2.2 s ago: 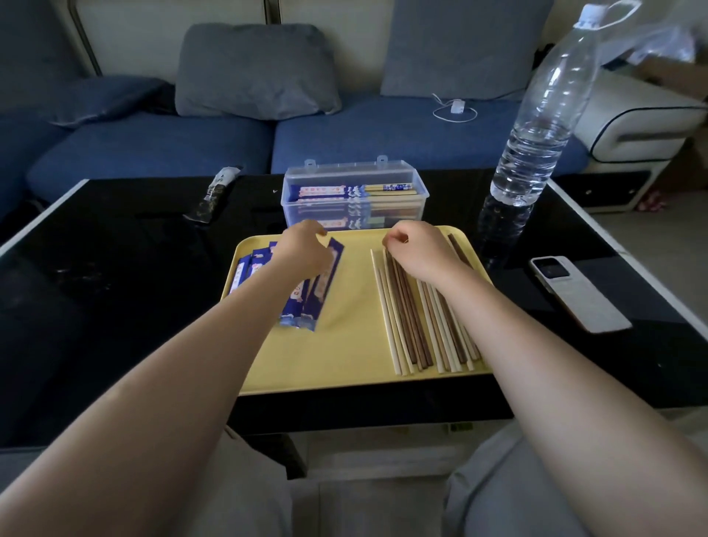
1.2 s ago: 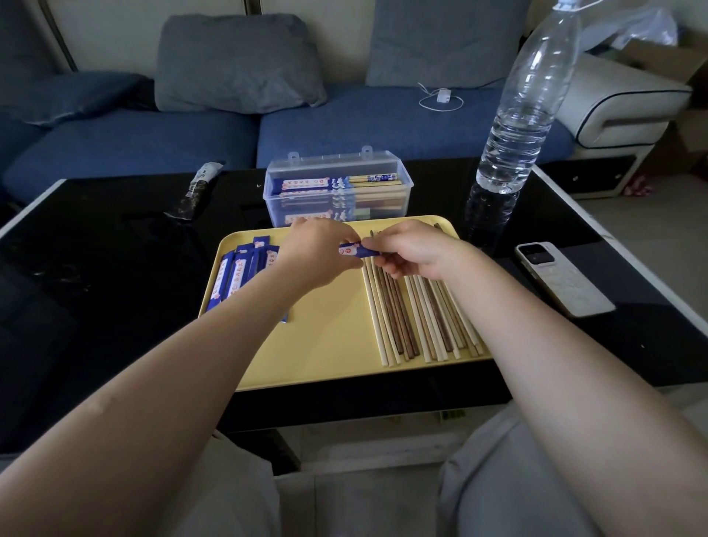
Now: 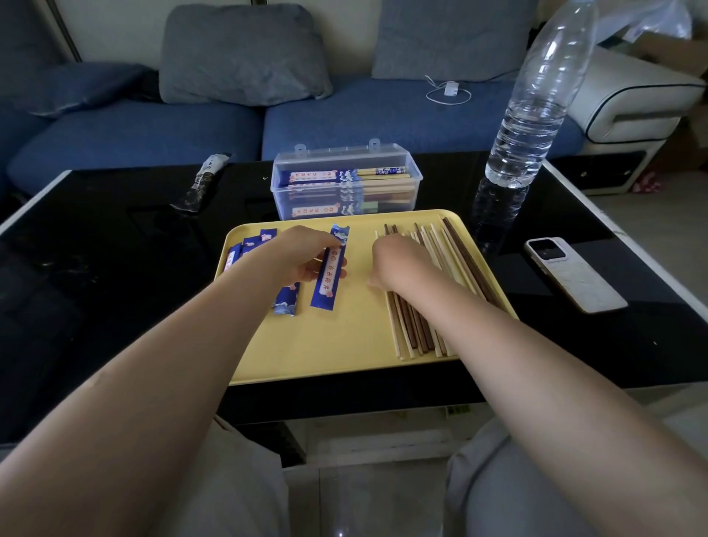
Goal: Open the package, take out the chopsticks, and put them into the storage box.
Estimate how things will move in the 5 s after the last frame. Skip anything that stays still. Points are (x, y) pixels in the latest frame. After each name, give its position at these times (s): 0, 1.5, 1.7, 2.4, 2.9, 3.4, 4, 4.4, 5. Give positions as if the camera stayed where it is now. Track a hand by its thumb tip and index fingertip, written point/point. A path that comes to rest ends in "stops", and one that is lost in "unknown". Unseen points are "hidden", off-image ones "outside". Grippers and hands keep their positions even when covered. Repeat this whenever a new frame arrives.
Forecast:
blue paper chopstick sleeve: (330, 269) (338, 277) (353, 267) (358, 281) (351, 287) (345, 293) (339, 288) (337, 288) (332, 291)
pale wooden chopstick: (387, 297) (435, 174) (402, 197) (373, 249) (358, 259) (348, 269) (345, 260) (344, 258) (353, 260)
pale wooden chopstick: (394, 298) (394, 298) (394, 298) (394, 298) (394, 298) (398, 298) (405, 251) (393, 184) (431, 184)
left hand: (340, 245)/(335, 250) (352, 260)/(361, 260) (363, 248)/(374, 247) (375, 251)/(371, 256) (366, 255)/(355, 258) (357, 261)/(342, 264) (352, 255)/(341, 255) (350, 254)/(339, 254) (358, 266)/(349, 261)
right hand: (376, 273)/(382, 263) (430, 179)/(411, 190) (397, 201)/(380, 211) (392, 219)/(388, 225) (389, 235)/(386, 249) (373, 275)/(388, 265) (395, 232)/(386, 218) (396, 202)/(395, 195) (416, 190)/(408, 194)

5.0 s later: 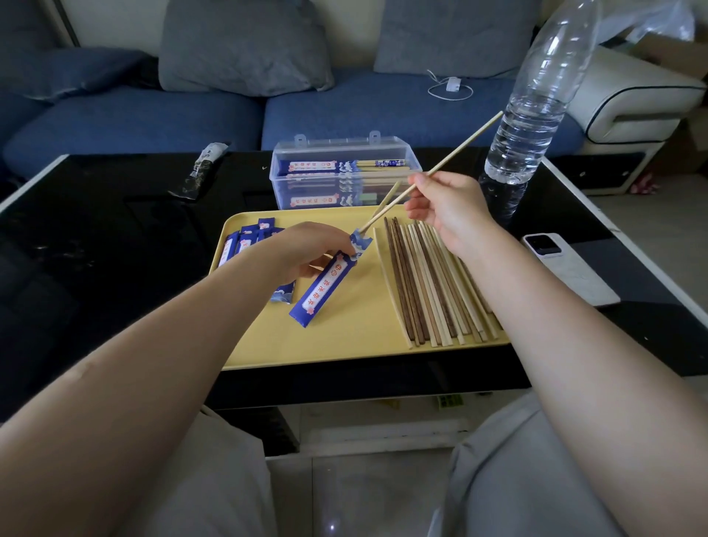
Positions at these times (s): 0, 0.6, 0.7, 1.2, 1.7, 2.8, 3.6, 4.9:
blue paper chopstick sleeve: (330, 280) (335, 273) (332, 274) (331, 272) (340, 226) (324, 162) stops
blue paper chopstick sleeve: hidden hidden hidden hidden hidden hidden (293, 270) (324, 228)
pale wooden chopstick: (351, 249) (355, 247) (354, 248) (351, 243) (371, 211) (354, 159) stops
pale wooden chopstick: (430, 173) (378, 221) (374, 227) (355, 243) (375, 213) (354, 161) (350, 165) (350, 165)
left hand: (356, 256)/(347, 251) (362, 249)/(361, 245) (358, 250)/(359, 248) (356, 244)/(358, 245) (364, 222)/(357, 209) (358, 197)/(355, 160) (305, 247)/(300, 233) (316, 221)/(317, 228)
right hand: (416, 181)/(408, 185) (379, 213)/(374, 215) (390, 207)/(381, 209) (369, 223)/(363, 226) (384, 208)/(382, 211) (380, 218)/(374, 227) (376, 233)/(368, 242) (340, 250)/(349, 227)

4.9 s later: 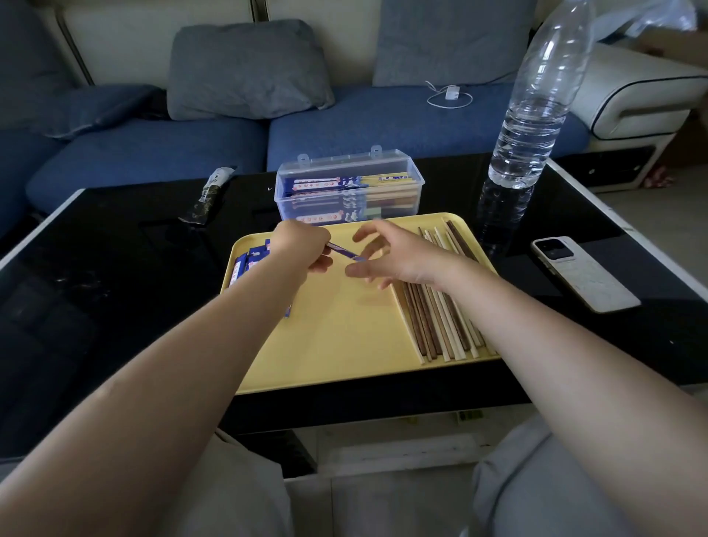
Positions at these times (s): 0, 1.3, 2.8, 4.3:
blue paper chopstick sleeve: (330, 246) (315, 288) (342, 275) (360, 302)
pale wooden chopstick: (404, 301) (389, 277) (374, 227) (369, 271)
left hand: (321, 239)/(323, 246) (347, 236)/(349, 263) (383, 243)/(374, 251) (377, 263)/(371, 270)
right hand: (345, 268)/(354, 244) (381, 252)/(388, 266) (372, 227)/(363, 228) (390, 223)/(379, 234)

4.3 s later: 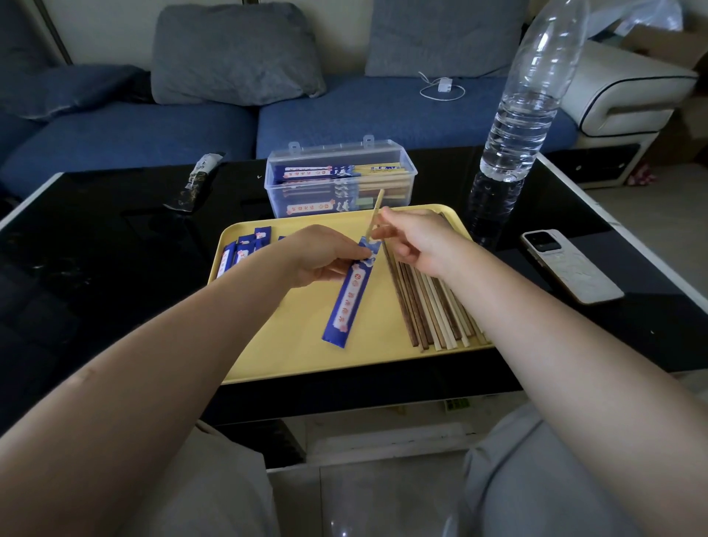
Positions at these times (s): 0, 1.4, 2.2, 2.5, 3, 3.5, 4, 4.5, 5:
blue paper chopstick sleeve: (352, 292) (350, 279) (351, 287) (353, 287) (351, 280) (332, 281) (334, 280) (329, 279) (336, 273)
pale wooden chopstick: (361, 260) (344, 258) (347, 266) (349, 268) (345, 260) (339, 253) (355, 248) (352, 250) (358, 240)
pale wooden chopstick: hidden (396, 289) (396, 289) (400, 291) (398, 259) (415, 154) (427, 188) (427, 190) (373, 218)
left hand: (369, 252)/(363, 259) (347, 241)/(340, 250) (354, 249)/(348, 258) (355, 250)/(351, 259) (350, 242)/(345, 252) (351, 241)/(343, 245) (360, 247)/(359, 247) (360, 249)/(360, 252) (363, 242)/(366, 244)
right hand: (382, 212)/(372, 224) (395, 265)/(395, 262) (388, 271)/(402, 270) (396, 276)/(405, 279) (383, 245)/(389, 255) (396, 187)/(387, 187) (418, 186)/(407, 198) (419, 188)/(408, 200) (364, 219)/(363, 231)

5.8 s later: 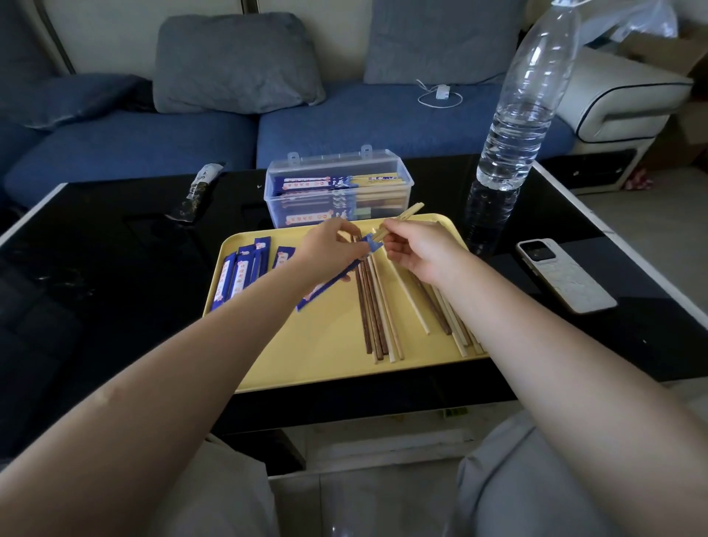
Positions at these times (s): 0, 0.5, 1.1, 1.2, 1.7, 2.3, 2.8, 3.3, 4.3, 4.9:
blue paper chopstick sleeve: (337, 275) (292, 209) (317, 183) stops
blue paper chopstick sleeve: (279, 271) hidden hidden hidden hidden (315, 267) (334, 259) (354, 249) (331, 266) (322, 283)
pale wooden chopstick: (363, 251) (322, 206) (347, 177) stops
pale wooden chopstick: (366, 254) (324, 209) (348, 181) stops
pale wooden chopstick: (403, 282) (403, 282) (403, 282) (403, 282) (403, 282) (403, 282) (403, 282) (403, 282) (401, 280) (385, 254)
left hand: (367, 245)/(358, 237) (303, 210)/(312, 217) (349, 193)/(334, 188) (349, 202)/(336, 184) (299, 267)/(293, 250) (315, 253)/(312, 237) (349, 225)/(351, 234) (355, 230)/(361, 228) (354, 264)/(344, 257) (347, 268)/(344, 270)
right hand: (384, 224)/(380, 229) (383, 200)/(371, 215) (386, 214)/(370, 229) (384, 217)/(369, 231) (373, 238)/(363, 245) (370, 239)/(362, 246) (365, 226)/(361, 226) (367, 219)/(362, 225) (393, 250)/(396, 261) (384, 251)/(381, 247)

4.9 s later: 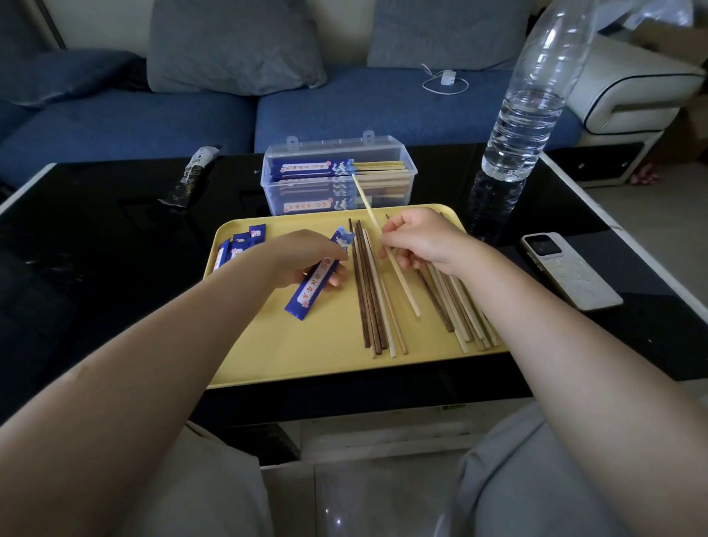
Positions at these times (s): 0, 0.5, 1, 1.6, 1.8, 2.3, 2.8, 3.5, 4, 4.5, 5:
blue paper chopstick sleeve: (320, 273) (313, 268) (313, 269) (316, 275) (327, 273) (329, 277) (324, 284) (328, 288) (331, 297) (326, 287) (297, 276)
pale wooden chopstick: (386, 245) (386, 235) (431, 170) (426, 191) (376, 222) (353, 254) (338, 266) (342, 267) (348, 276) (338, 265) (316, 258)
pale wooden chopstick: (378, 292) (378, 292) (378, 292) (378, 292) (378, 292) (378, 292) (378, 292) (378, 292) (388, 293) (401, 275) (405, 169)
left hand: (346, 258)/(343, 261) (348, 249)/(339, 251) (341, 259)/(334, 264) (351, 263)/(342, 263) (366, 256)/(351, 261) (357, 253)/(353, 264) (350, 257)/(338, 260) (352, 258)/(345, 261) (359, 266)/(348, 266) (349, 260)/(338, 260) (327, 250)/(324, 253)
right hand: (385, 242)/(383, 238) (384, 224)/(371, 224) (425, 179)/(410, 186) (431, 188)/(414, 195) (381, 213)/(370, 222) (387, 217)/(379, 229) (378, 273)/(388, 276) (373, 273)/(386, 270) (381, 282)/(393, 275) (387, 256)/(387, 263) (393, 196)/(391, 196)

